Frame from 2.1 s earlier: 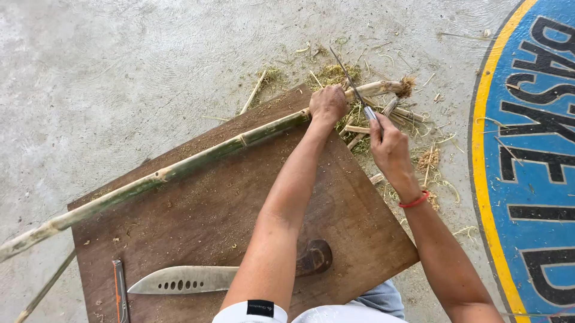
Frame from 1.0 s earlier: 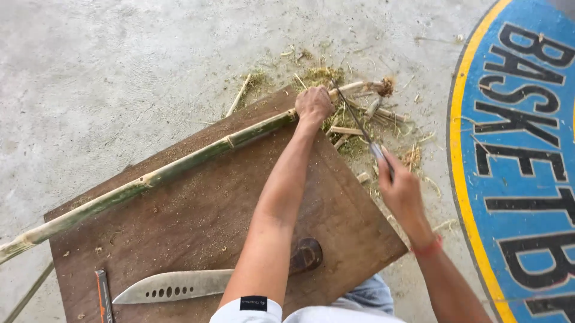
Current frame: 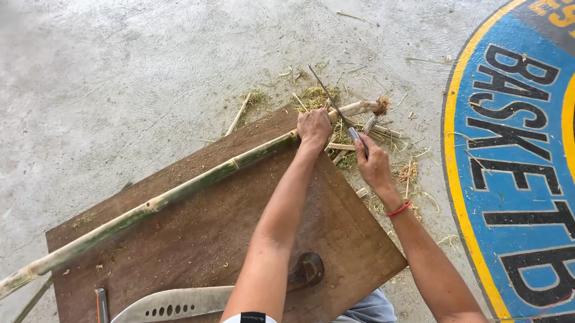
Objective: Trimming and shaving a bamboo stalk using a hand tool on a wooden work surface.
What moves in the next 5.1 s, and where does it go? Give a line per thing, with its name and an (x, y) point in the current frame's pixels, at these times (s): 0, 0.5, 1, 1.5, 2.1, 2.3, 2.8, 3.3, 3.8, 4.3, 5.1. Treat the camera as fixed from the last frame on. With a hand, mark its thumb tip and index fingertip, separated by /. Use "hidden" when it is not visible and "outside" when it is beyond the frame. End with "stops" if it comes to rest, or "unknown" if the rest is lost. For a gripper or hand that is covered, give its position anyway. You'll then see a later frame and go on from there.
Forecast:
gray-handled hand saw: (341, 117) (342, 119) (344, 123) (342, 115) (345, 120) (348, 127) (356, 141) (349, 132) (350, 136) (341, 123) (343, 134)
left hand: (325, 117)/(322, 123) (326, 117)/(324, 121) (325, 119)/(324, 128) (328, 120)/(329, 125) (327, 122)/(327, 127) (330, 120)/(329, 125) (329, 121)/(327, 130) (328, 124)/(329, 129) (332, 120)/(327, 131) (329, 129)/(326, 131) (327, 124)/(324, 132)
right hand: (358, 143)/(356, 135) (356, 145)/(355, 137) (358, 145)/(359, 137) (355, 151)/(352, 146) (360, 142)/(360, 143) (364, 152)/(363, 151) (375, 172)/(374, 158) (363, 158)/(362, 147) (367, 159)/(366, 150) (356, 154)/(355, 141) (358, 160)/(357, 150)

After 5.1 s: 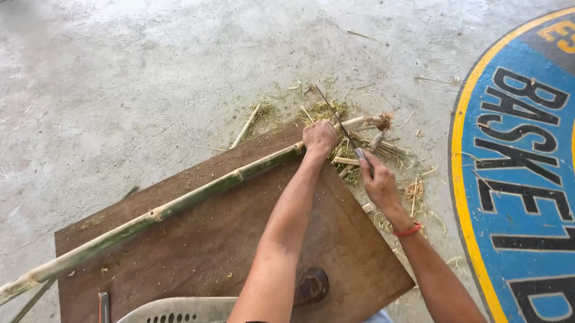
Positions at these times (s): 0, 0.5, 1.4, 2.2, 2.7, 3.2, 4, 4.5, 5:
gray-handled hand saw: (348, 136) (350, 130) (371, 168) (349, 136) (348, 132) (354, 141) (370, 167) (363, 160) (346, 135)
right hand: (362, 162)/(362, 153) (363, 153)/(362, 145) (389, 199)/(386, 187) (364, 159)/(364, 150) (361, 161)/(359, 150) (373, 167)/(368, 159) (391, 196)/(389, 183) (379, 182)/(376, 172) (362, 154)/(362, 141)

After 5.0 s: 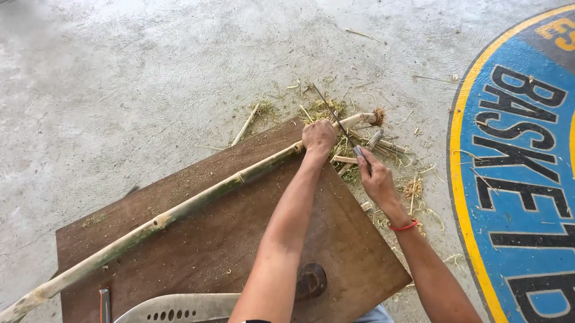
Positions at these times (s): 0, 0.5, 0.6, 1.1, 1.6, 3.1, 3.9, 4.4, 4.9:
gray-handled hand saw: (346, 134) (347, 129) (345, 128) (345, 127) (358, 150) (369, 165) (358, 154) (370, 169) (356, 146)
right hand: (362, 152)/(361, 139) (363, 158)/(361, 148) (362, 156)/(361, 146) (362, 156)/(361, 145) (372, 170)/(371, 161) (384, 185)/(382, 175) (374, 177)/(372, 168) (390, 198)/(386, 184) (372, 168)/(370, 157)

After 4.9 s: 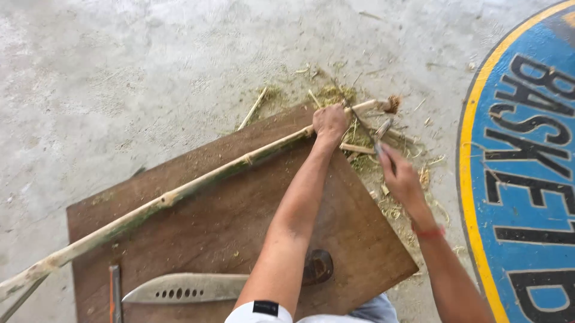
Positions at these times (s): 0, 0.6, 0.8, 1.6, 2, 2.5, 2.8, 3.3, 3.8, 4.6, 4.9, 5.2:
long bamboo stalk: (208, 179) (206, 178) (205, 165) (208, 171) (200, 179) (199, 177) (201, 177) (202, 183) (203, 182) (203, 172) (204, 169) (208, 172)
gray-handled hand saw: (367, 133) (352, 110) (358, 115) (362, 111) (379, 158) (372, 147) (360, 132) (375, 160) (362, 137) (354, 123) (370, 151) (373, 151)
left hand: (346, 112)/(339, 119) (342, 104)/(337, 116) (342, 107)/(340, 116) (340, 100)/(338, 109) (330, 106)/(324, 117) (329, 104)/(325, 115) (328, 108)/(325, 116) (329, 109)/(326, 118) (331, 111)/(325, 119) (332, 113)/(332, 120) (339, 112)/(333, 121) (338, 105)/(333, 117)
right hand: (383, 155)/(381, 144) (369, 132)/(367, 122) (373, 138)/(373, 128) (377, 131)/(375, 124) (398, 191)/(394, 180) (392, 177)/(387, 167) (376, 157)/(375, 148) (395, 191)/(390, 181) (377, 159)/(372, 152) (368, 147)/(368, 135) (384, 186)/(382, 175) (390, 181)/(389, 169)

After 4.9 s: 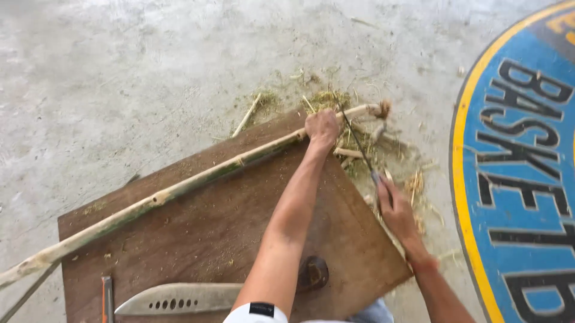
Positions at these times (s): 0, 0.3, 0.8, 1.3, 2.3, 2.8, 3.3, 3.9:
long bamboo stalk: (200, 179) (204, 181) (198, 171) (189, 168) (192, 173) (193, 171) (191, 168) (188, 173)
gray-handled hand saw: (366, 159) (369, 159) (356, 130) (352, 127) (364, 144) (372, 154) (348, 120) (339, 115)
left hand: (335, 121)/(329, 129) (333, 113)/(329, 126) (338, 112)/(335, 127) (330, 114)/(327, 118) (333, 110)/(325, 121) (330, 105)/(328, 118) stops
right hand: (381, 194)/(379, 183) (387, 189)/(385, 177) (373, 152)/(371, 141) (368, 157)/(361, 149) (381, 167)/(378, 161) (390, 183)/(385, 175) (359, 141)/(358, 136) (350, 133)/(348, 128)

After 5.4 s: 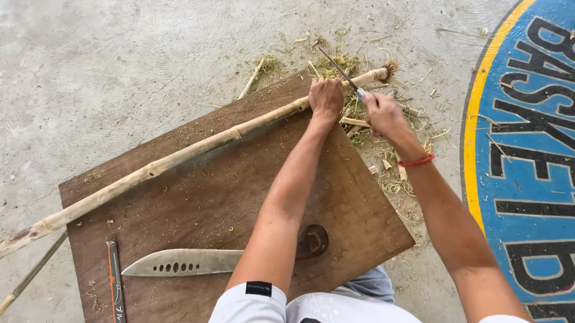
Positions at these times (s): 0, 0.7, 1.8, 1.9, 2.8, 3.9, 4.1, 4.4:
gray-handled hand saw: (351, 83) (378, 135) (362, 109) (364, 117) (353, 86) (371, 82) (400, 83) (413, 113)
left hand: (339, 81)/(334, 94) (345, 81)/(332, 94) (336, 80)/(333, 97) (335, 81)/(333, 98) (340, 79)/(333, 94) (333, 87)/(332, 91) (335, 95)/(331, 82) (319, 110)/(311, 86)
right hand: (367, 94)/(364, 111) (397, 170)/(394, 161) (378, 136)/(374, 133) (380, 144)/(378, 136) (366, 105)/(364, 115) (353, 117)/(349, 117) (386, 127)/(384, 138) (405, 157)/(401, 164)

